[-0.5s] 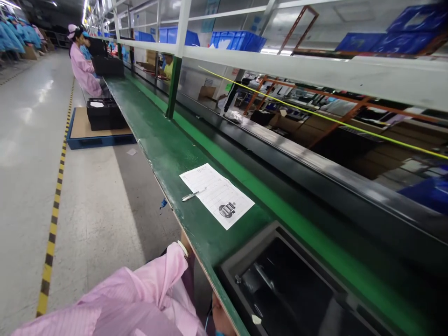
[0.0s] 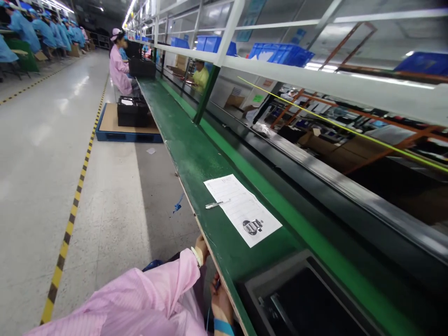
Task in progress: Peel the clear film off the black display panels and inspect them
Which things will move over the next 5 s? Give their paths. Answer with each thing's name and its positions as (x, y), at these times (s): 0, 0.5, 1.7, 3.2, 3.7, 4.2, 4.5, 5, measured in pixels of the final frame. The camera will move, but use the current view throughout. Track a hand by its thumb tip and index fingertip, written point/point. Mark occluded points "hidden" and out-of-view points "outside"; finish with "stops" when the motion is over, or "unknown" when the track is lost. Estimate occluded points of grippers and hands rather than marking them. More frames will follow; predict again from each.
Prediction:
left hand: (218, 230)/(219, 230) (209, 235)/(210, 237) (207, 234)/(209, 234) (210, 237)/(212, 232) unknown
right hand: (211, 263)/(210, 262) (210, 269)/(207, 269) outside outside outside outside outside outside

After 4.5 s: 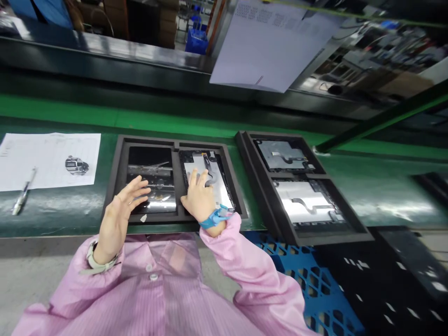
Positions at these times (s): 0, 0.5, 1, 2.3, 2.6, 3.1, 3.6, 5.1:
black display panel with clear film: (152, 179) (152, 179) (152, 179) (156, 196) (160, 194) (142, 201) (146, 198) hidden
left hand: (118, 193)/(140, 178) (158, 201)/(162, 184) (180, 202)/(186, 161) (139, 216)/(138, 205) (138, 226)/(137, 210) (141, 230)/(143, 213) (124, 226)/(120, 217) unknown
right hand: (185, 199)/(195, 173) (199, 191)/(201, 177) (239, 193)/(220, 194) (187, 229)/(189, 240) (174, 232)/(167, 219) (144, 203)/(133, 197) (164, 208)/(185, 164) (154, 171)/(143, 167)

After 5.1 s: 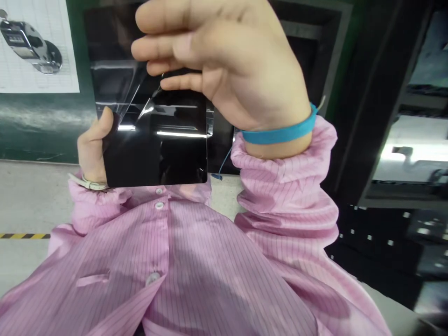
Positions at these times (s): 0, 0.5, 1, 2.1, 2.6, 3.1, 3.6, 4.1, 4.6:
black display panel with clear film: hidden (159, 91) (168, 92) (143, 89) (137, 129) (152, 108) (166, 89) stops
black display panel with clear film: (273, 102) (273, 102) (273, 102) (273, 102) (273, 102) (273, 102) (260, 98) (391, 34) (191, 110)
right hand: (174, 48)/(143, 24) (172, 152)/(186, 119) (205, 130)/(193, 132) (292, 156)/(265, 136) (218, 200)/(175, 188) (230, 114)/(260, 89) (257, 103)/(296, 97) (382, 88)/(410, 65) (223, 129)/(223, 121)

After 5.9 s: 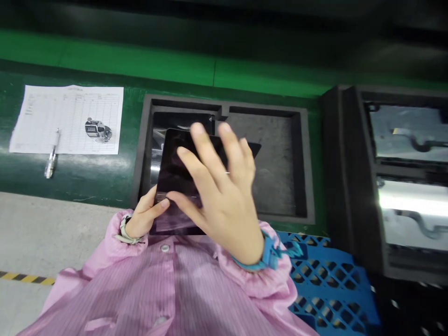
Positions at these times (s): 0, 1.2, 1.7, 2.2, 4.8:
black display panel with clear film: (196, 182) (192, 180) (185, 160) (186, 163) (192, 161)
left hand: (169, 200)/(173, 184) (166, 185)/(168, 176) (167, 173)/(169, 175) (162, 169)/(168, 170) (111, 173)/(168, 171)
right hand: (170, 191)/(171, 158) (232, 208)/(222, 187) unknown

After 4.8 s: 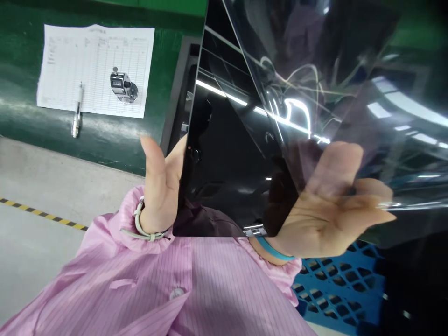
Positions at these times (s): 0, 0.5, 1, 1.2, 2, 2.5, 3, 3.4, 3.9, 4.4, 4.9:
black display panel with clear film: (246, 59) (246, 59) (246, 59) (246, 59) (246, 59) outside hidden hidden hidden hidden hidden
black display panel with clear film: (238, 126) (233, 134) (230, 139) (244, 135) (317, 135) (365, 17) hidden hidden hidden hidden hidden
dark foam tray for black panels: (273, 126) (273, 126) (273, 126) (273, 126) (286, 124) outside hidden hidden hidden hidden hidden
right hand: (373, 213)/(364, 188) (384, 232)/(384, 208) (267, 194)/(268, 173) (280, 182)/(279, 160) (315, 175)/(352, 165) (260, 113)/(269, 110) (241, 30)/(252, 17) (357, 83)/(421, 47) outside outside (336, 171)/(329, 182)

